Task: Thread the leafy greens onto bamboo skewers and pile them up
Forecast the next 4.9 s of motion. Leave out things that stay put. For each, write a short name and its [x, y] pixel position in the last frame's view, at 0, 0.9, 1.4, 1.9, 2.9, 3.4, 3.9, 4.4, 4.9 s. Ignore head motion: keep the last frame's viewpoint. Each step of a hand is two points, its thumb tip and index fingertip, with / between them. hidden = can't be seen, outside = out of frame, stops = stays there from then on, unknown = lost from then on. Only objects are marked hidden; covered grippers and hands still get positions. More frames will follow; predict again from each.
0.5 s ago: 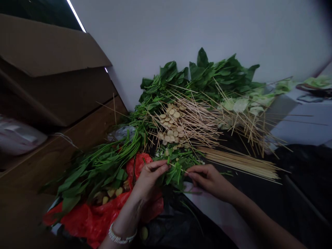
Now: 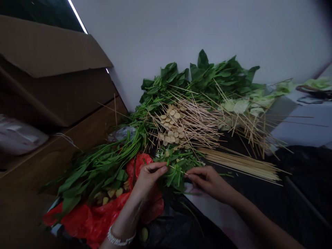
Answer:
leafy green sprig bundle: [175, 174] [174, 175] [175, 176] [175, 175] [198, 106] outside [287, 43] [255, 80] [255, 80]
bamboo skewer: [184, 173] [183, 175] [182, 175] [183, 174] [220, 124] [294, 38] hidden hidden hidden
left hand: [170, 168]/[167, 164] [169, 170]/[168, 167] [171, 171]/[168, 168] [174, 175]/[174, 162] [151, 163]/[146, 154] [151, 165]/[150, 158] [151, 166]/[151, 159] [144, 164]/[147, 160] [100, 146]/[101, 144]
right hand: [187, 176]/[185, 182] [185, 178]/[183, 185] [185, 177]/[184, 186] [184, 176]/[182, 182] [228, 140]/[219, 138] [287, 56]/[281, 53] unknown

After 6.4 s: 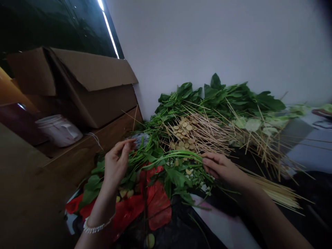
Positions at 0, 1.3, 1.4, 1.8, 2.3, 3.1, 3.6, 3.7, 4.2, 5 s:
slender leafy green stalk: [174, 156] [180, 148] [180, 148] [182, 151] [179, 157] [175, 149] [175, 157] [175, 158] [175, 165] [181, 167]
left hand: [131, 143]/[136, 141] [143, 152]/[145, 154] [156, 155]/[156, 157] [184, 174]/[184, 180] [180, 173]/[175, 169] [142, 155]/[143, 156] [161, 161]/[164, 154] [162, 161]/[166, 156] [157, 159]/[159, 162] [168, 170]/[169, 166]
right hand: [200, 159]/[199, 164] [195, 161]/[192, 160] [193, 162]/[191, 161] [187, 171]/[189, 160] [186, 178]/[185, 166] [192, 163]/[188, 164] [188, 169]/[185, 169] [187, 170]/[184, 170] [188, 175]/[182, 173] [202, 167]/[195, 164]

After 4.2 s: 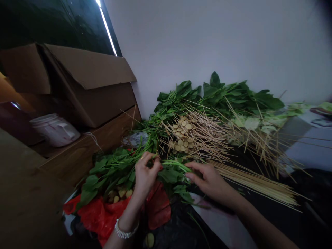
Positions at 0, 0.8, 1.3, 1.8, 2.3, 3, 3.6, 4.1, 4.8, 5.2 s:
slender leafy green stalk: [174, 164] [180, 166] [180, 167] [184, 176] [183, 172] [186, 153] [186, 155] [185, 158] [183, 161] [187, 160]
left hand: [156, 158]/[158, 161] [167, 170]/[168, 165] [159, 162]/[162, 165] [179, 174]/[179, 173] [177, 174]/[182, 176] [174, 175]/[176, 174] [171, 168]/[171, 172] [165, 168]/[167, 172] [153, 153]/[153, 157] [175, 158]/[172, 161]
right hand: [188, 174]/[182, 172] [201, 166]/[194, 163] [197, 171]/[192, 168] [195, 176]/[190, 175] [191, 174]/[186, 174] [208, 154]/[202, 153] [206, 159]/[202, 155] [207, 160]/[203, 158] [206, 162]/[201, 159] [205, 163]/[201, 162]

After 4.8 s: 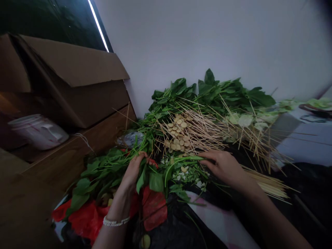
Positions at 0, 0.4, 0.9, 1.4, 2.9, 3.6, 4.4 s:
slender leafy green stalk: [178, 160] [182, 159] [184, 163] [180, 160] [185, 181] [185, 202] [178, 200]
left hand: [147, 153]/[147, 158] [170, 158]/[167, 161] [173, 164]/[174, 162] [160, 155]/[161, 158] [188, 185]/[186, 190] [189, 201]/[180, 210] [179, 187]/[171, 199]
right hand: [202, 160]/[196, 157] [200, 162]/[197, 160] [197, 167]/[200, 171] [197, 164]/[198, 170] [190, 187]/[192, 189] [187, 205]/[191, 213] [181, 197]/[186, 208]

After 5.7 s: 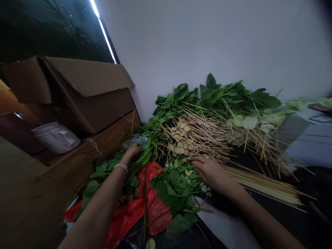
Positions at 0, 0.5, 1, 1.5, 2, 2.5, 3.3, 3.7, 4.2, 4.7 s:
thick branching leafy green stalk: [136, 151] [119, 120] [169, 143] [175, 151] [195, 123] [182, 135] [179, 144] [181, 142] [184, 142] [177, 148]
left hand: [145, 135]/[142, 130] [112, 104]/[106, 97] [179, 166]/[186, 161] [176, 186]/[183, 180] [140, 165]/[144, 160] [152, 154]/[155, 150] [155, 156]/[160, 150] [165, 159]/[169, 156] [147, 147]/[152, 152] [191, 170]/[190, 164]

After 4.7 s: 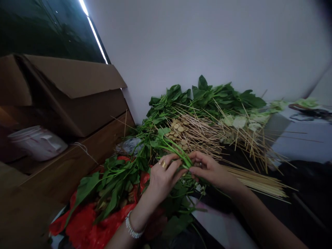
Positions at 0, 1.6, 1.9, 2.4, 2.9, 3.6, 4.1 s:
thick branching leafy green stalk: [171, 149] [173, 136] [174, 148] [173, 153] [169, 153] [167, 139] [169, 138]
right hand: [188, 169]/[187, 163] [202, 151]/[203, 153] [201, 155]/[200, 155] [199, 157]/[196, 157] [193, 161]/[192, 159] [196, 157]/[193, 155] [193, 155]/[194, 146]

